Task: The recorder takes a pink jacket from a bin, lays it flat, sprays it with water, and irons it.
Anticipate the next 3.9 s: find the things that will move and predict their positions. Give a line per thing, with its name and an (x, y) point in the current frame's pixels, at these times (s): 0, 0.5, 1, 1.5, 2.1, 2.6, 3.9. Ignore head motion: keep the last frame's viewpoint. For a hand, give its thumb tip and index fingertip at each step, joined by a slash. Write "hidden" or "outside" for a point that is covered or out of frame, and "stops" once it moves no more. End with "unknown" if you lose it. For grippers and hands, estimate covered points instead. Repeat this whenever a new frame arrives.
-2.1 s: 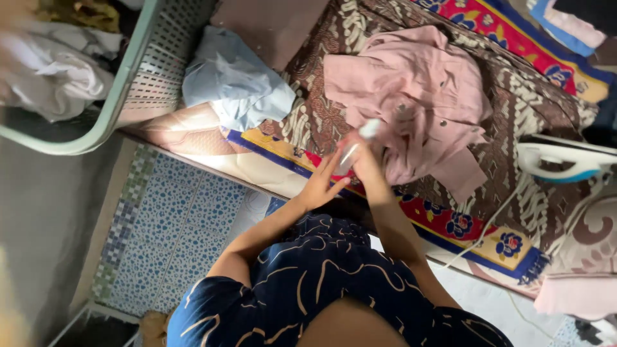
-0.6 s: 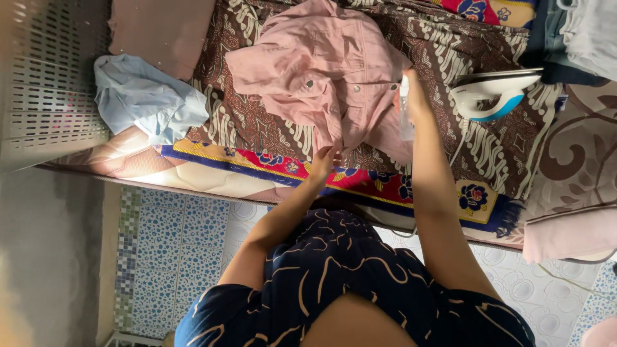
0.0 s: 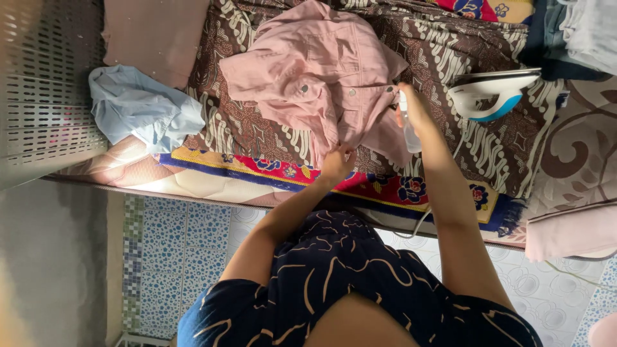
pink buttoned jacket: (318, 79) (324, 55) (373, 42) (348, 95) (346, 95) (347, 94) (359, 83)
small clear spray bottle: (409, 125) (422, 142) (425, 150) (416, 153) (440, 128) (401, 124) (290, 122)
left hand: (356, 152)/(353, 147) (363, 129)/(354, 95) (381, 54)/(380, 38) (271, 109)/(281, 111) (274, 123)/(276, 127) (278, 123)/(277, 127) (289, 125)/(286, 118)
right hand: (404, 83)/(396, 102) (422, 105)/(414, 118) (462, 120)/(434, 134) (429, 118)/(412, 133) (447, 87)/(434, 102) (401, 89)/(393, 101) (289, 101)/(286, 103)

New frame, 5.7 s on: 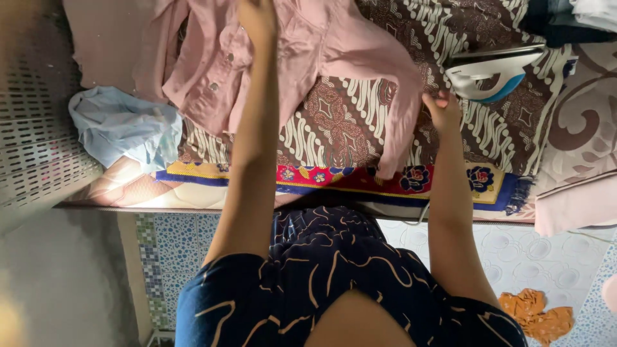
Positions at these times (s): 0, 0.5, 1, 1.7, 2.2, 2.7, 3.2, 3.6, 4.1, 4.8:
pink buttoned jacket: (280, 53) (270, 51) (265, 55) (266, 59) (265, 60) (257, 58) (253, 51) (244, 48) (243, 54) (235, 50)
left hand: (283, 1)/outside (283, 63)/(291, 72) (269, 85)/(275, 93) (296, 77)/(298, 76) (330, 98)/(326, 101) (405, 168)/(420, 156) (397, 167)/(396, 141) (398, 186)/(403, 153) (352, 117)/(352, 103) (356, 97)/(346, 71)
right hand: (426, 95)/(439, 96) (406, 144)/(406, 150) (430, 139)/(426, 149) (437, 145)/(433, 157) (448, 169)/(447, 175) (442, 183)/(448, 183) (477, 151)/(503, 153) (461, 176)/(490, 168) (380, 111)/(393, 97) (375, 82)/(396, 67)

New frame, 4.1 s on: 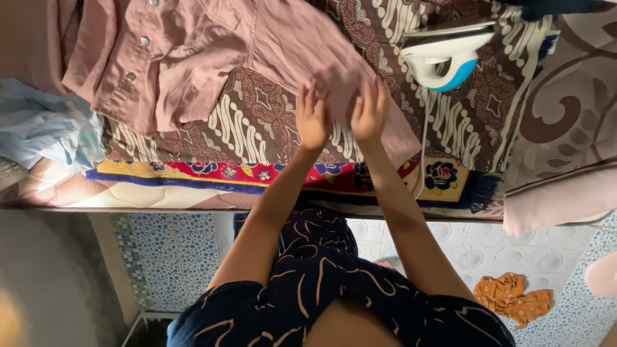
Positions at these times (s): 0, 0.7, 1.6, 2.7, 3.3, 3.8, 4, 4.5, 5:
pink buttoned jacket: (198, 43) (192, 37) (203, 53) (200, 42) (212, 24) (209, 24) (207, 22) (205, 19) (212, 25)
white and blue iron: (445, 58) (445, 58) (445, 58) (396, 116) (424, 122) (424, 125) (421, 127) (428, 121) (422, 164)
left hand: (330, 105)/(328, 89) (334, 80)/(321, 51) (269, 112)/(259, 90) (349, 105)/(353, 85) (371, 115)/(377, 88) (371, 110)/(376, 85) (369, 106)/(375, 82) (368, 106)/(376, 81) (362, 100)/(366, 83)
right hand: (361, 96)/(374, 79) (353, 63)/(376, 43) (286, 141)/(285, 113) (395, 125)/(414, 120) (424, 127)/(440, 131) (423, 127)/(436, 134) (422, 130)/(439, 135) (426, 122)/(440, 127) (421, 163)/(439, 168)

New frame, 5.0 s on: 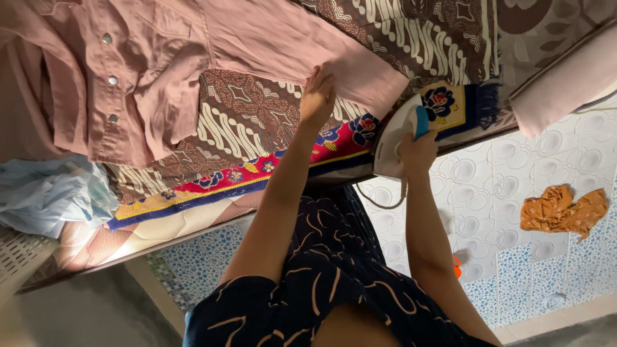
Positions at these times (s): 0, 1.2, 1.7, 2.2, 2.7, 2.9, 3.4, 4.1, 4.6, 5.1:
pink buttoned jacket: (159, 63) (172, 71) (177, 62) (183, 71) (183, 65) (181, 66) (195, 73) (195, 73) (195, 73) (205, 84)
white and blue iron: (402, 137) (329, 60) (358, 68) (345, 62) (338, 52) (326, 38) (312, 30) (309, 36) (296, 44) (295, 54)
left hand: (331, 87)/(329, 68) (283, 83)/(285, 85) (261, 33)/(263, 49) (276, 1)/outside (275, 3)/outside outside (267, 104)/(270, 103) (287, 98)/(280, 87) (282, 105)/(278, 101) (265, 98)/(275, 103)
right hand: (408, 132)/(429, 131) (330, 63)/(338, 39) (363, 72)/(368, 59) (351, 71)/(357, 54) (343, 60)/(349, 43) (332, 43)/(340, 26) (315, 28)/(323, 3) (308, 27)/(320, 13) (287, 35)/(302, 22) (288, 42)/(302, 31)

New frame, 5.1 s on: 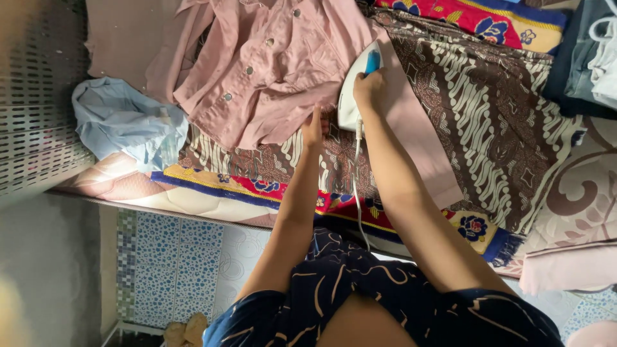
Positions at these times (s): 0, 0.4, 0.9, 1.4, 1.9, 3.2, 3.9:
pink buttoned jacket: (280, 67) (281, 69) (284, 77) (281, 68) (274, 69) (274, 83) (277, 81)
white and blue iron: (361, 85) (359, 94) (398, 137) (375, 103) (365, 78) (414, 168) (367, 131)
left hand: (320, 104)/(322, 113) (315, 98)/(314, 100) (314, 101)/(308, 91) (318, 97)/(320, 95) (311, 99)/(312, 98) (314, 98)/(314, 97) (319, 99)/(321, 97)
right hand: (361, 74)/(375, 72) (359, 85)/(377, 81) (400, 134)/(412, 134) (376, 97)/(391, 91) (367, 75)/(386, 66) (417, 174)/(425, 162) (368, 131)/(373, 121)

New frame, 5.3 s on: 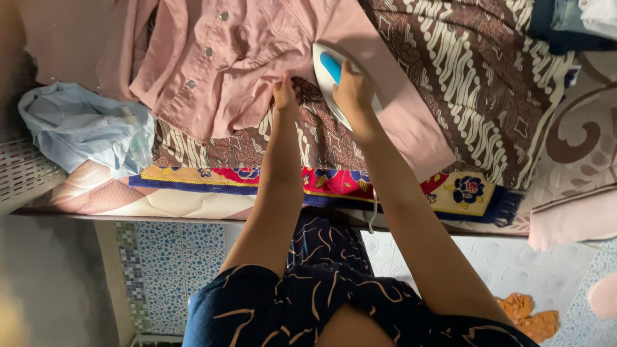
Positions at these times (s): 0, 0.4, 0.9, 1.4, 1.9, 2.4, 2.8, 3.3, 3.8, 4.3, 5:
pink buttoned jacket: (246, 58) (248, 59) (247, 60) (248, 44) (246, 40) (199, 22) (205, 4) (239, 81) (232, 82) (239, 75) (260, 72)
white and blue iron: (339, 81) (423, 114) (487, 116) (482, 111) (522, 88) (471, 106) (471, 106) (471, 106) (471, 106) (457, 108) (408, 138)
left hand: (286, 71)/(289, 72) (283, 66)/(287, 66) (282, 67)/(286, 66) (301, 65)/(298, 64) (328, 36)/(328, 31) outside outside (228, 121)/(229, 121) (247, 131)/(250, 122) (336, 141)/(325, 113) (319, 136)/(325, 113)
right hand: (338, 86)/(351, 63) (426, 120)/(441, 109) (488, 109)/(513, 100) (474, 112)/(493, 101) (485, 95)/(510, 90) (417, 152)/(425, 152) (478, 102)/(486, 105) (411, 151)/(413, 145) (465, 125)/(500, 113) (454, 114)/(460, 111) (406, 124)/(429, 124)

